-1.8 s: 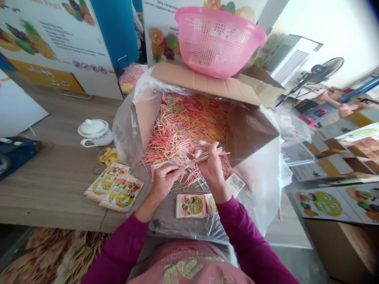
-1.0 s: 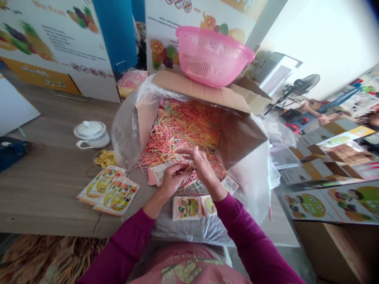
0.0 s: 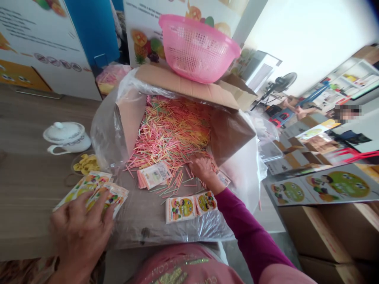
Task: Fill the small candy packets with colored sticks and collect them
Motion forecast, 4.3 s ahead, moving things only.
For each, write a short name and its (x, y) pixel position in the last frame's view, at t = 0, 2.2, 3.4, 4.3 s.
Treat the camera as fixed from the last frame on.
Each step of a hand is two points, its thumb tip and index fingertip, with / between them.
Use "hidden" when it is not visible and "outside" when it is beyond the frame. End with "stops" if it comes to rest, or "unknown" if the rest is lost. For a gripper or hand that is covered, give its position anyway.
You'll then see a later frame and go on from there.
fruit-print candy packet: (111, 199) (108, 208) (108, 208) hidden
fruit-print candy packet: (156, 174) (158, 171) (173, 168) (117, 197)
left hand: (117, 204)/(120, 189) (154, 177)/(157, 179) (181, 172)/(175, 173) (119, 205)/(122, 201)
right hand: (193, 162)/(191, 160) (198, 160)/(193, 155) (194, 147)/(173, 154) (196, 141)/(194, 143)

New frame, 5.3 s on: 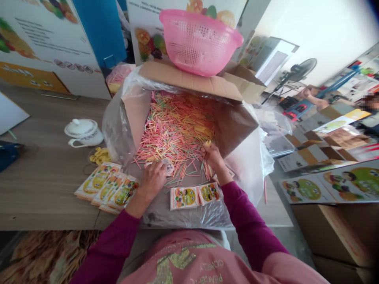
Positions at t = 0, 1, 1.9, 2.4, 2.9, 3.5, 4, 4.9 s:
fruit-print candy packet: (165, 166) (162, 165) (163, 166) (164, 164) (165, 167) (173, 165) (178, 166) (186, 165)
bunch of colored sticks: (208, 146) (210, 147) (201, 155) (204, 152) (187, 159) (190, 157) (192, 161) (193, 164)
left hand: (161, 172)/(165, 170) (163, 171)/(163, 173) (159, 169)/(162, 172) (166, 167)/(163, 172) (177, 170)/(172, 174) (178, 168)/(175, 172) (184, 165)/(182, 167) (194, 166)/(191, 168)
right hand: (201, 144)/(204, 147) (204, 146)/(204, 150) (190, 154)/(194, 162) (197, 145)/(190, 153) (191, 148)/(174, 157) (202, 143)/(189, 152) (200, 150)/(184, 152) (191, 157)/(183, 159)

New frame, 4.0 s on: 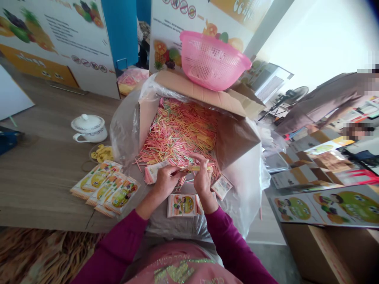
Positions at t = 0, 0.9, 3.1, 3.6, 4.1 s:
fruit-print candy packet: (181, 171) (190, 172) hidden hidden hidden
bunch of colored sticks: hidden hidden (210, 151) (201, 155) (198, 153)
left hand: (186, 171)/(184, 173) (196, 173)/(193, 175) unknown
right hand: (205, 158)/(189, 158) (196, 164)/(187, 165) (202, 148)/(206, 155) (194, 149)/(194, 160) (198, 145)/(179, 149)

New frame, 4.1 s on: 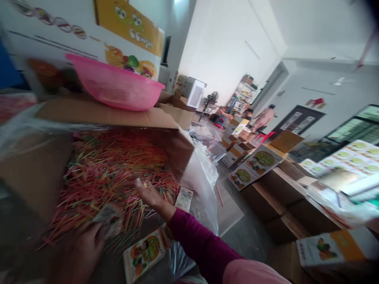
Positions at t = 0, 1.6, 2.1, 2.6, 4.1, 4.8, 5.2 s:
fruit-print candy packet: (108, 219) (88, 277) outside outside stops
fruit-print candy packet: hidden (103, 229) (103, 229) (107, 222) (104, 225) stops
left hand: (107, 225)/(109, 230) (83, 279)/(93, 275) outside (104, 242)/(113, 235) (110, 236)/(111, 233) (100, 241)/(110, 236) (100, 236)/(101, 243)
right hand: (138, 178)/(118, 190) (133, 184)/(128, 191) (152, 157)/(153, 158) unknown

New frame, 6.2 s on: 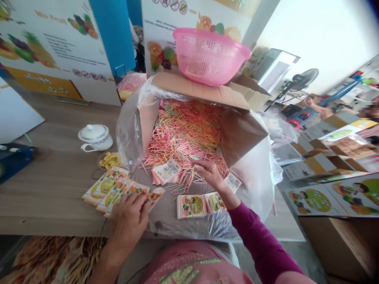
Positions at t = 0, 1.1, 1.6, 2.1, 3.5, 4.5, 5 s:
fruit-print candy packet: (151, 197) (136, 203) stops
fruit-print candy packet: (167, 171) (172, 167) (172, 167) (174, 167) (172, 170) (173, 169) (183, 173)
bunch of colored sticks: hidden (208, 142) (213, 144) (220, 147) hidden (220, 156) (205, 162)
left hand: (151, 199)/(150, 203) (170, 176)/(170, 180) (170, 169)/(170, 175) (172, 176)/(172, 176) (168, 172)/(170, 173) (170, 170)/(169, 174) (193, 177)/(188, 179)
right hand: (194, 167)/(189, 165) (208, 146)/(203, 141) unknown

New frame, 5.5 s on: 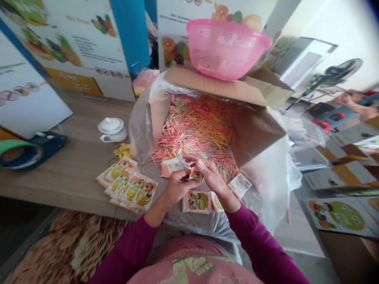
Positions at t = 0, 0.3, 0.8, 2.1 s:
fruit-print candy packet: (194, 174) (151, 191) (143, 192) (134, 190)
fanned pile of candy packets: (127, 185) (127, 185) (126, 189) (114, 188)
left hand: (198, 182)/(196, 179) (152, 197)/(154, 198) (113, 176)/(113, 177) (173, 169)/(173, 174)
right hand: (198, 160)/(185, 156) (174, 191)/(170, 187) (149, 210)/(144, 202) (216, 150)/(213, 153)

